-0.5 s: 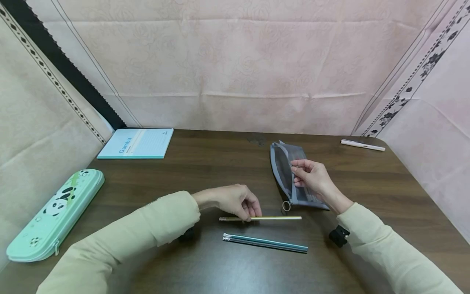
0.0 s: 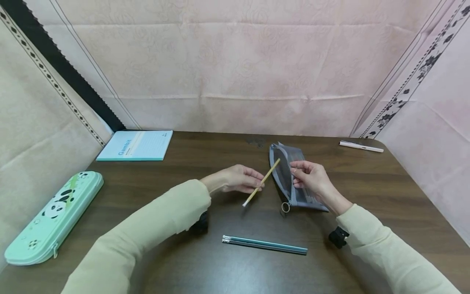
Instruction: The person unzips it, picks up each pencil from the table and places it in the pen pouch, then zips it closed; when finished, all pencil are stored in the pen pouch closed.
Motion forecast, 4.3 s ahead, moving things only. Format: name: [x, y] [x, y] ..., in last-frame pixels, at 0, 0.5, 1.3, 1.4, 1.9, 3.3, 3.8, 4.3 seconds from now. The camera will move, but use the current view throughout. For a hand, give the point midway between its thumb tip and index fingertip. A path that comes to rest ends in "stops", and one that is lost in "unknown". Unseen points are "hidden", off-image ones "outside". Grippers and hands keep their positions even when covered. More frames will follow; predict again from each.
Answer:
yellow pencil: [261, 182] [278, 175] hidden hidden hidden hidden hidden hidden
teal pencil: [265, 243] [265, 243] [265, 243] [265, 243] [265, 243] [265, 238] [266, 227] [258, 183]
left hand: [261, 183] [277, 173] [282, 172] [281, 172] [276, 210] [260, 236] [259, 227] [259, 182]

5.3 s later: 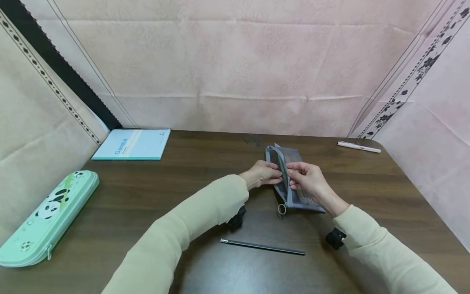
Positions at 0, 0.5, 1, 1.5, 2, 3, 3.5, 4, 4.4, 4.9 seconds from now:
black pencil: [263, 247] [263, 247] [263, 247] [263, 247] [262, 247] [257, 218] [255, 188] [275, 176] [282, 175] hidden
left hand: [278, 170] [277, 192] [264, 230] [262, 239] [261, 243] [251, 220] [257, 186] [275, 173] [281, 172] [280, 173]

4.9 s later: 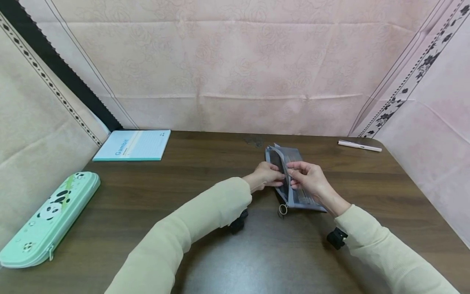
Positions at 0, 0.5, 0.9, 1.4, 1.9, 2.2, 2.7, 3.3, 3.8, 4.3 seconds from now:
gray mesh pen pouch: [292, 179] [292, 179] [287, 180] [280, 179] [274, 175] [269, 171] [263, 168] [258, 162] [258, 162] hidden
left hand: [281, 173] [257, 157] [247, 152] [248, 168] [239, 165] [233, 163] [228, 162] [225, 158] [224, 153] unknown
right hand: [287, 168] [288, 172] [287, 180] [285, 186] [306, 179] [304, 177] [297, 175] [292, 170] [290, 171] unknown

